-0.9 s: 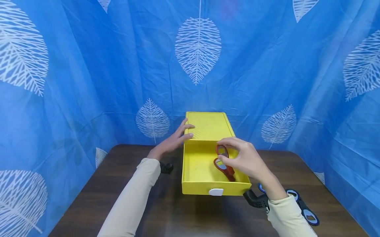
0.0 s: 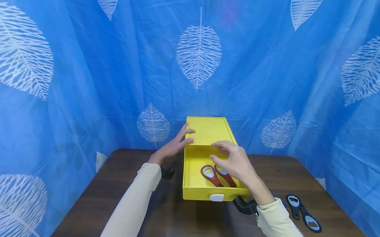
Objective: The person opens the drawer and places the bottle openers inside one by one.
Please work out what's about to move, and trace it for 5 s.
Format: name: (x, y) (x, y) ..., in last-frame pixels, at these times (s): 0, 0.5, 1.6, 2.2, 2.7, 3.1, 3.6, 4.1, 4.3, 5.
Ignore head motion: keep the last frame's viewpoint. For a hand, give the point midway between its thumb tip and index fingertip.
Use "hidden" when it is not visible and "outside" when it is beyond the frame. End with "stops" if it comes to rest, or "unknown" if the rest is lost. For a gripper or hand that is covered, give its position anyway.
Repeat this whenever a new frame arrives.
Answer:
right hand: (213, 153) (215, 152) (232, 165) (234, 176) (235, 185) (230, 196) (223, 200) (224, 196) (224, 195) (223, 189)

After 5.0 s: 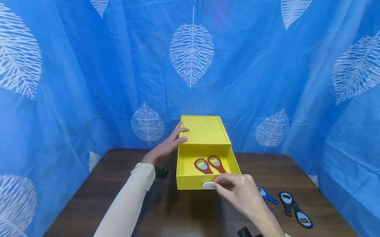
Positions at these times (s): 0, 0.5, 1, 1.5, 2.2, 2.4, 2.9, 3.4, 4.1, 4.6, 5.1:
yellow top drawer with white handle: (208, 169) (207, 165) (207, 163) (206, 161) (206, 158) (205, 158) (205, 155) stops
right hand: (215, 187) (214, 182) (213, 177) (212, 174) (212, 167) (211, 165) (210, 161) (210, 158) (209, 153) (210, 152) (208, 159)

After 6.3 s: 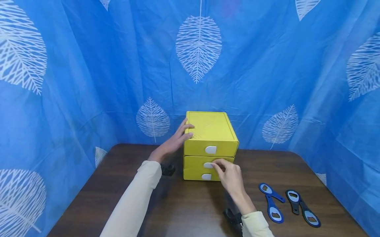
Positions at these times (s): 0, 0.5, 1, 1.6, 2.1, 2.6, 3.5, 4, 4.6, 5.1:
yellow middle drawer with white handle: (208, 163) (208, 165) (208, 166) (208, 167) (208, 168) (209, 169) (209, 171) (210, 173) (210, 177) (211, 178)
right hand: (214, 165) (214, 167) (214, 169) (214, 171) (214, 173) (215, 178) (216, 183) (216, 188) (217, 195) (218, 200)

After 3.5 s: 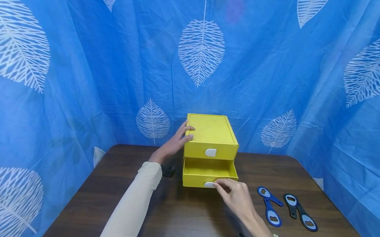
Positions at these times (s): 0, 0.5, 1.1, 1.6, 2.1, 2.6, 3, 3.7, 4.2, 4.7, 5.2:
yellow middle drawer with white handle: (209, 173) (210, 175) (210, 179) (211, 180) (211, 184) (210, 187) stops
right hand: (216, 185) (216, 190) (217, 197) (218, 202) (218, 210) (215, 216) (215, 219) (238, 193) (250, 184) (258, 183) (260, 186)

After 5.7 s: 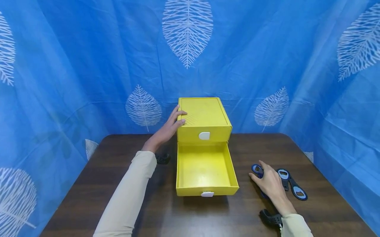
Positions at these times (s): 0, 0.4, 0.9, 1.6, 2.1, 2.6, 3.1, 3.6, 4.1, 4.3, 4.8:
blue bottle opener: (259, 171) (259, 171) (260, 172) (260, 170) (261, 169) (260, 167) (259, 166) (258, 164) (255, 163) (254, 162) (250, 162)
right hand: (258, 169) (259, 168) (260, 168) (258, 166) (257, 164) (255, 163) (253, 163) (252, 162) (249, 160) (247, 160) (243, 160)

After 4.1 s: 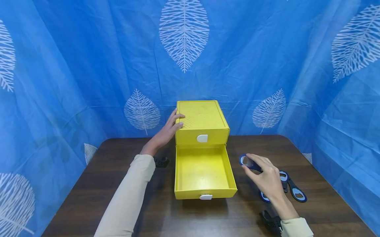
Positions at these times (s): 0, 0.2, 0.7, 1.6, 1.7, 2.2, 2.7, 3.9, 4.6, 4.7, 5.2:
blue bottle opener: (252, 164) (250, 163) (247, 163) (228, 165) (227, 166) (219, 167) (214, 166) (209, 174) stops
right hand: (247, 162) (245, 162) (240, 162) (223, 165) (221, 165) (213, 167) (208, 167) (207, 166) (219, 163) (222, 163) (233, 165)

